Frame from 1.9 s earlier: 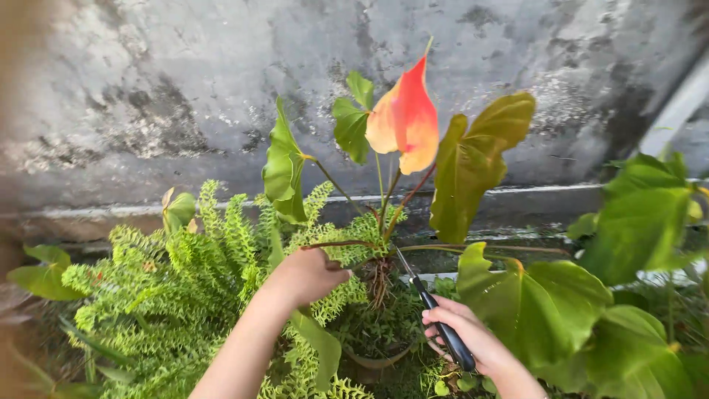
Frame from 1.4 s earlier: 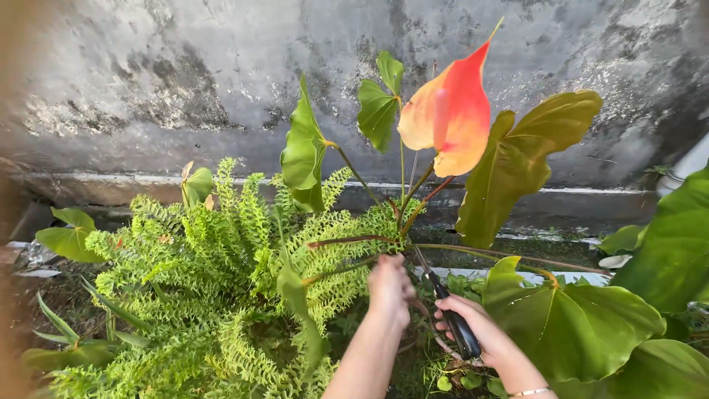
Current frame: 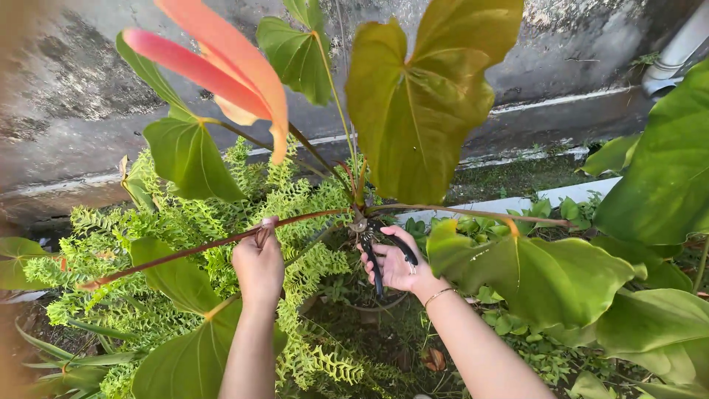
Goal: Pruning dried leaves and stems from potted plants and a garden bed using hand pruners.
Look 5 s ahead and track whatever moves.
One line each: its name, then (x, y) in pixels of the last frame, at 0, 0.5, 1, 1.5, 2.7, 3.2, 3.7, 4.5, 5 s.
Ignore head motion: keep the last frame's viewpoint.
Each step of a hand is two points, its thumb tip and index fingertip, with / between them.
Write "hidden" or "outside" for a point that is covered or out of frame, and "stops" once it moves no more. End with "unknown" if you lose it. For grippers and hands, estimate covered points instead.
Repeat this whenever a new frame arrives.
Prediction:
black-handled pruning shears: (372, 246) (375, 262) (383, 265) (378, 260) (376, 227) (367, 232) (364, 232) (398, 284) (440, 310)
long reddish-brown leafless stem: (222, 241) (251, 253) (251, 253) (266, 260) (275, 271) (271, 293) (283, 290) (333, 292) (362, 301)
left hand: (269, 221)/(276, 222) (310, 222)/(313, 206) (301, 227)/(292, 230) (333, 198)/(326, 213) (338, 219)/(338, 228) (336, 224)/(332, 233) (339, 222)/(335, 231) (359, 240)/(359, 236) (384, 262)/(381, 261)
right hand: (384, 228)/(361, 245) (386, 252)/(368, 264) (391, 257)/(369, 270) (391, 243)/(365, 257) (400, 216)/(362, 235) (388, 226)/(349, 232) (382, 227)/(347, 235) (400, 278)/(387, 283) (433, 317)/(435, 302)

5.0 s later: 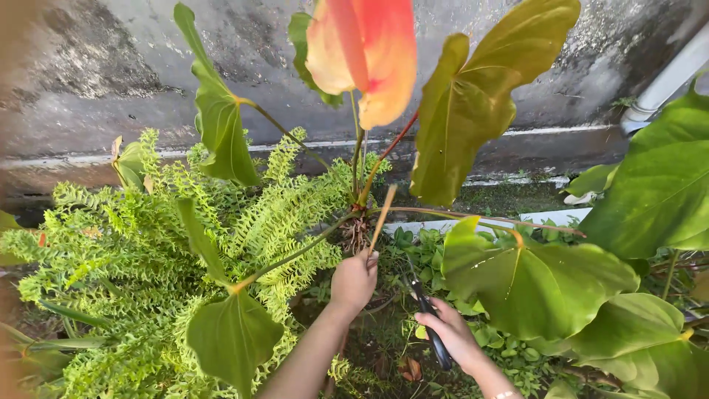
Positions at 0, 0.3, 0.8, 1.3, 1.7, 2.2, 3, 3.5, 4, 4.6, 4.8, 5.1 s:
black-handled pruning shears: (425, 310) (439, 308) (421, 286) (414, 272) (385, 246) (379, 231) (382, 234) (384, 242) (398, 275) (416, 315) (416, 301) (408, 295)
long reddish-brown leafless stem: (354, 290) (347, 271) (376, 222) (357, 239) (369, 197) (372, 193) (370, 197) (366, 204) (377, 293) (319, 322) (283, 302) (191, 302)
thin brown dried stem: (485, 218) (485, 218) (457, 216) (462, 175) (456, 173) (470, 176) (465, 175) (413, 172) hidden hidden hidden hidden
left hand: (376, 259)/(372, 258) (393, 236)/(387, 240) (402, 214)/(402, 204) (402, 202)/(401, 196) (399, 203)/(391, 196) (409, 206)/(399, 198) (407, 204)/(399, 198) (402, 199)/(393, 198) (403, 275)/(399, 282) (322, 308)/(324, 312) (263, 295)/(271, 285) (198, 289)/(197, 293)
right hand: (418, 316)/(420, 302) (433, 320)/(439, 296) (415, 293)/(413, 283) (407, 271)/(406, 268) (369, 262)/(396, 246) (366, 256)/(400, 233) (377, 260)/(401, 235) (377, 266)/(403, 251) (377, 356)/(410, 329) (404, 345)/(429, 319) (405, 326)/(426, 301) (397, 321)/(420, 294)

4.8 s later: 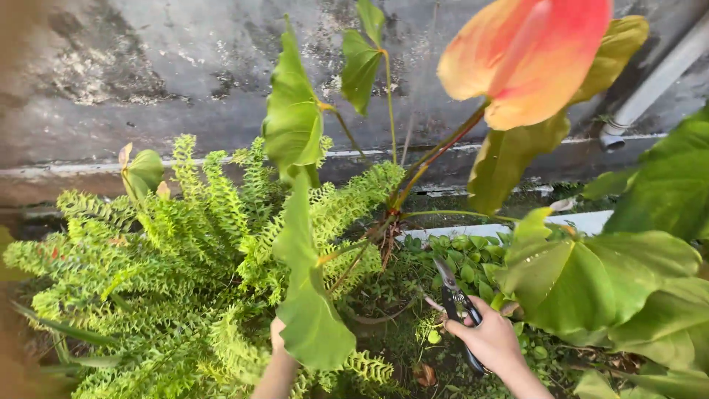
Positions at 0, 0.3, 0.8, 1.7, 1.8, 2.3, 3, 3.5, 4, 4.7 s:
black-handled pruning shears: (455, 303) (448, 298) (449, 306) (454, 321) (455, 326) (443, 265) (451, 252) (462, 249) (455, 212) (442, 210)
long reddish-brown leafless stem: (316, 310) (214, 315) (277, 264) (331, 228) (340, 223) (290, 239) (304, 234) (387, 166) (398, 177) (405, 177)
thin brown dried stem: hidden hidden hidden hidden hidden hidden (381, 123) (410, 126) (426, 137) (454, 127)
left hand: (295, 304)/(303, 294) (223, 301)/(221, 305) (289, 250)/(280, 264) (363, 203)/(347, 202) (367, 227)/(350, 217) (340, 223)/(329, 217) (350, 213)/(349, 205) (402, 173)/(400, 167) (414, 179)/(409, 178) (423, 180)/(420, 181)
right hand: (449, 327)/(463, 303) (442, 323)/(458, 296) (442, 324)/(454, 305) (449, 346)/(473, 327) (448, 351)/(474, 333) (428, 287)/(457, 259) (446, 282)/(472, 248) (459, 279)/(485, 249) (448, 228)/(484, 216) (462, 229)/(457, 196)

